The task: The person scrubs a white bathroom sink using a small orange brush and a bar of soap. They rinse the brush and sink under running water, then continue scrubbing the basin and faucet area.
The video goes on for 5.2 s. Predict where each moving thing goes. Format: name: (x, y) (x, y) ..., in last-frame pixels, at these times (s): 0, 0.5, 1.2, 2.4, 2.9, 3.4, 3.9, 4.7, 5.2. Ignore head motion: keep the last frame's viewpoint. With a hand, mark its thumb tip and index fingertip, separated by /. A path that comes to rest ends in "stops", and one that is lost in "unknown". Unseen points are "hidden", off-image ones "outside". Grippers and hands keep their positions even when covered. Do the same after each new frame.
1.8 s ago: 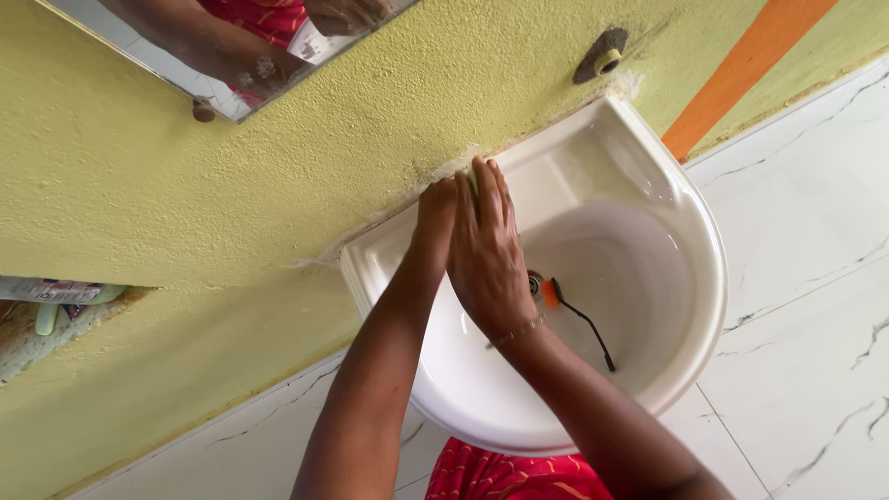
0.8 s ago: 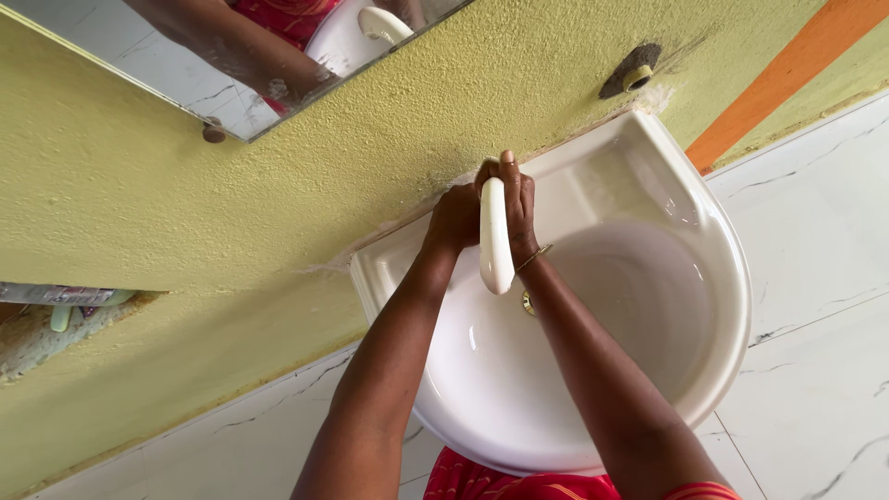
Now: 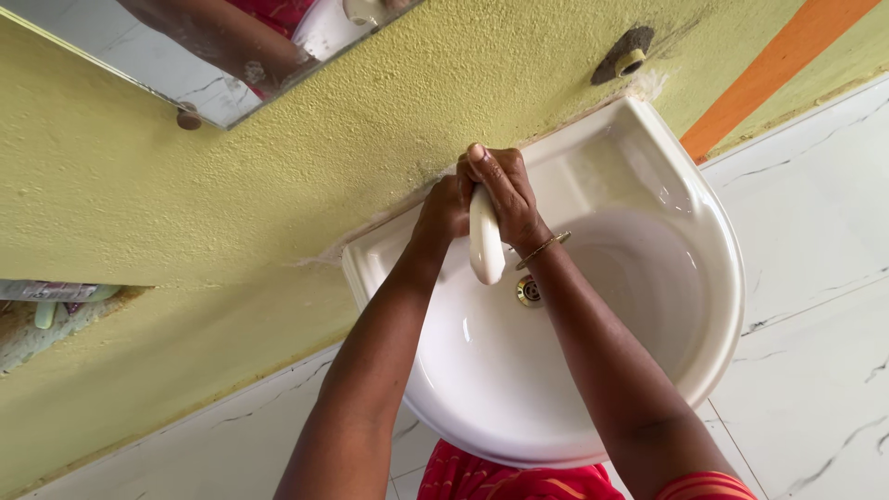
left hand: (495, 200)/(484, 176) (488, 208)/(483, 200) (507, 200)/(488, 199) (495, 215)/(496, 200) (497, 197)/(488, 196) (485, 221)/(475, 193) (514, 242)/(498, 207) (531, 233)/(502, 213) (532, 241)/(501, 209)
right hand: (483, 146)/(473, 194) (507, 152)/(488, 187) (494, 206)/(507, 169) (492, 235)/(514, 188) (492, 233)/(507, 190) (560, 212)/(559, 174) (570, 209)/(584, 158) (557, 204)/(575, 149) (555, 201)/(574, 148)

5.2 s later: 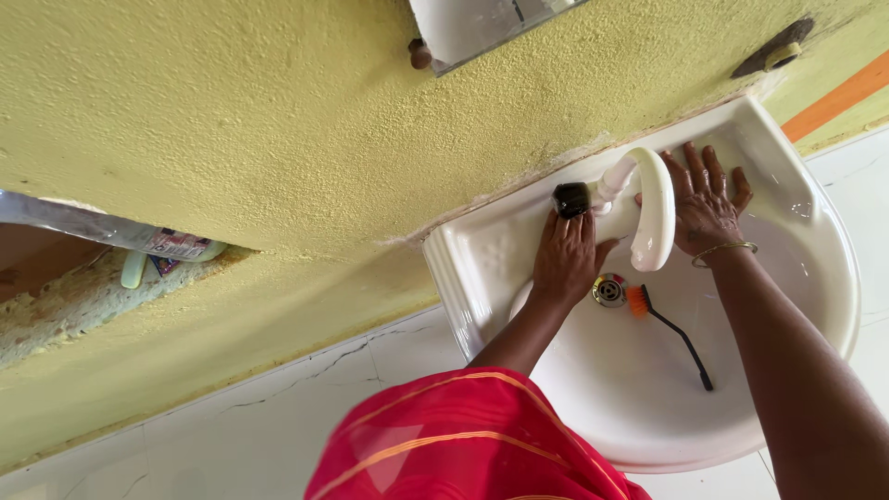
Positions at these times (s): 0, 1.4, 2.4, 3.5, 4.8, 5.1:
left hand: (615, 241)/(585, 205) (360, 373)/(356, 374) (332, 359)/(341, 351) (593, 219)/(585, 203) (645, 150)/(630, 172) (655, 149)/(634, 183)
right hand: (641, 203)/(665, 153) (547, 194)/(551, 182) (531, 193)/(549, 197) (614, 247)/(632, 191) (601, 268)/(625, 192) (601, 271)/(623, 193)

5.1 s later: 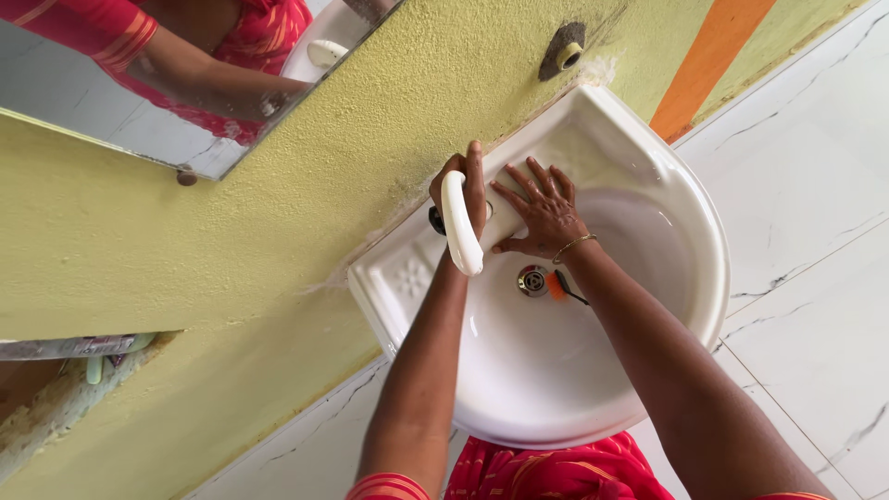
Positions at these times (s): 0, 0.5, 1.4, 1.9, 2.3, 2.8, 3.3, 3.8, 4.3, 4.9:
left hand: (474, 149)/(473, 181) (473, 138)/(471, 176) (481, 202)/(473, 189) (479, 166)/(467, 188) (480, 236)/(479, 242) (491, 214)/(472, 223) (450, 148)/(462, 186) (500, 242)/(484, 243) (527, 251)/(499, 265) (445, 144)/(458, 191)

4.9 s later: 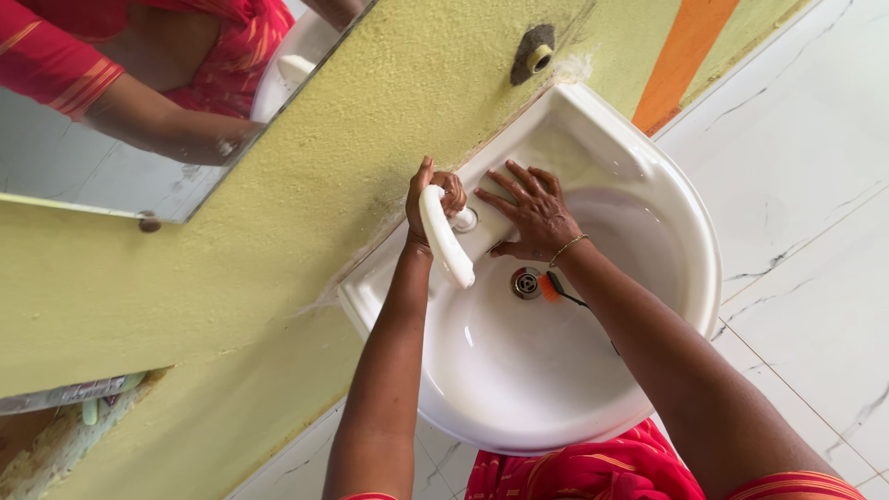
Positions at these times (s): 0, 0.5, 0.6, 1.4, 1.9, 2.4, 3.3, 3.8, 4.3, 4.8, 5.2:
small black brush with orange bristles: (574, 300) (574, 300) (574, 300) (574, 300) hidden hidden hidden (557, 294) (552, 291) (508, 312) (507, 316)
left hand: (423, 155)/(440, 201) (458, 210)/(456, 222) (474, 229)/(464, 237) (479, 217)/(467, 253) (408, 164)/(446, 195) (476, 203)/(456, 212) (476, 211)/(446, 203) (452, 227)/(442, 213) (462, 215)/(476, 196) (457, 217)/(474, 195) (464, 221)/(490, 201)
right hand: (495, 262)/(477, 191) (495, 259)/(479, 188) (494, 259)/(478, 189) (494, 261)/(478, 189) (494, 262)/(478, 189) (497, 261)/(481, 187) (498, 261)/(480, 185) (562, 305)/(566, 269) (564, 282)/(555, 258) (517, 272)/(496, 286) (506, 277)/(498, 303)

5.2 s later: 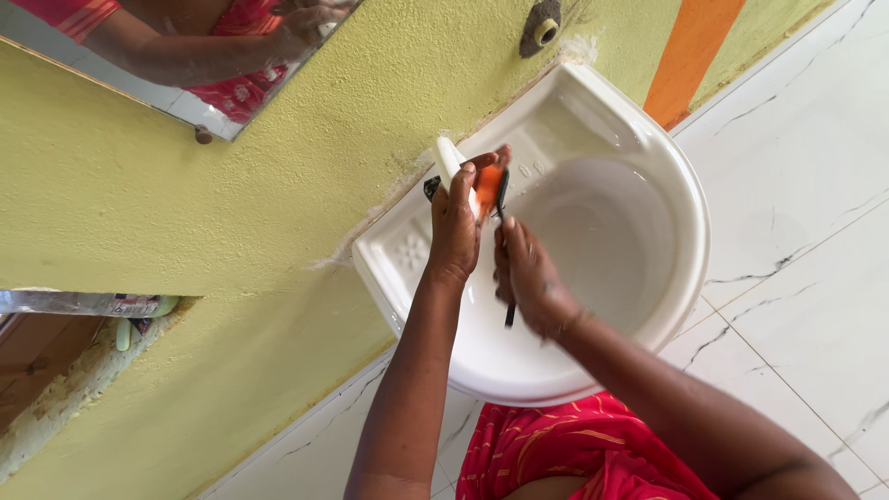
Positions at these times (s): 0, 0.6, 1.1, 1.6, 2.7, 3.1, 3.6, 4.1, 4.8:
small black brush with orange bristles: (501, 222) (492, 250) (494, 241) (484, 245) (457, 255) (489, 265) (513, 216) (503, 174) (501, 173)
left hand: (467, 167)/(492, 153) (457, 160)/(491, 149) (459, 164)/(499, 151) (460, 162)/(505, 159) (467, 185)/(526, 193) (493, 192)/(495, 178) (493, 174)/(423, 130) (454, 150)/(442, 127) (445, 150)/(448, 128)
right hand: (506, 224)/(497, 250) (495, 253)/(492, 279) (500, 248)/(494, 268) (500, 256)/(508, 264) (497, 260)/(502, 268) (530, 267)/(549, 250) (570, 231)/(548, 203) (543, 205)/(506, 206) (521, 210)/(489, 211)

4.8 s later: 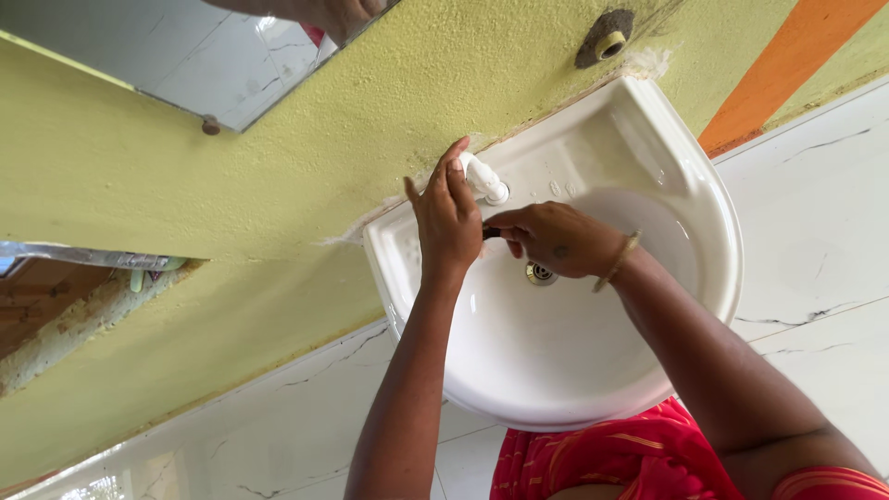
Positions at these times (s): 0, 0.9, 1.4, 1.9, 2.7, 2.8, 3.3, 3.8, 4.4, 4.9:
small black brush with orange bristles: (492, 232) (486, 179) (493, 159) (508, 192) (500, 206) (500, 206) (501, 204) (501, 199) stops
left hand: (456, 165)/(466, 137) (448, 173)/(461, 180) (477, 197)/(471, 200) (456, 177)/(470, 189) stops
right hand: (524, 241)/(491, 233) (499, 181)/(495, 206) (495, 158)/(516, 189) (510, 178)/(516, 207) (502, 188)/(499, 216) (504, 187)/(501, 217) (505, 192)/(509, 223) (500, 201)/(508, 232) stops

